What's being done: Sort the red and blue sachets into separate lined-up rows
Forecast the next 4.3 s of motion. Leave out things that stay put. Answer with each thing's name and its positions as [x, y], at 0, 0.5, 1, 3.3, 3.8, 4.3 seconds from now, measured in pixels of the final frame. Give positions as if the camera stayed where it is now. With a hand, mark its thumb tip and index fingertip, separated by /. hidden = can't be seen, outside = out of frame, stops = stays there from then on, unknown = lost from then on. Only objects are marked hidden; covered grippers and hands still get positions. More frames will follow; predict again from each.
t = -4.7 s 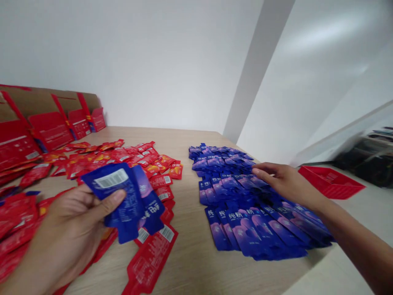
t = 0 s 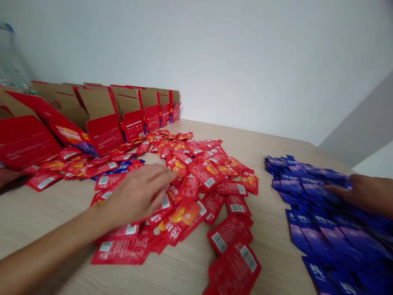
pair of blue sachets: [123, 169] [123, 169] [125, 172] hidden hidden [329, 226]
left hand: [162, 184]/[175, 179] [132, 185]/[132, 185] [94, 192]/[125, 170] unknown

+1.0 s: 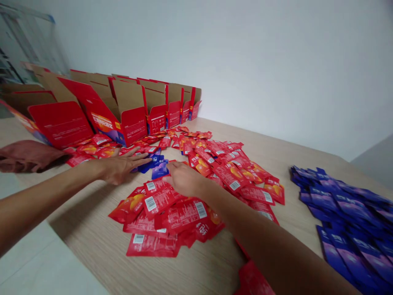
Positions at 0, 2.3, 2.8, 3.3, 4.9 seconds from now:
pair of blue sachets: [150, 163] hidden hidden outside [340, 241]
right hand: [164, 178]/[166, 171] outside outside outside unknown

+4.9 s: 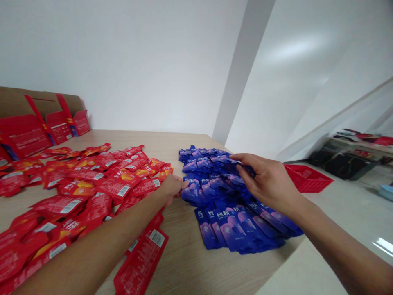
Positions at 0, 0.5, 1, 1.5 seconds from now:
left hand: [189, 180]/[186, 187] [196, 185]/[195, 188] [196, 181]/[194, 184] [197, 182]/[196, 183]
right hand: [238, 166]/[230, 164] [233, 168]/[227, 168] [217, 177]/[213, 181] [201, 188]/[206, 184]

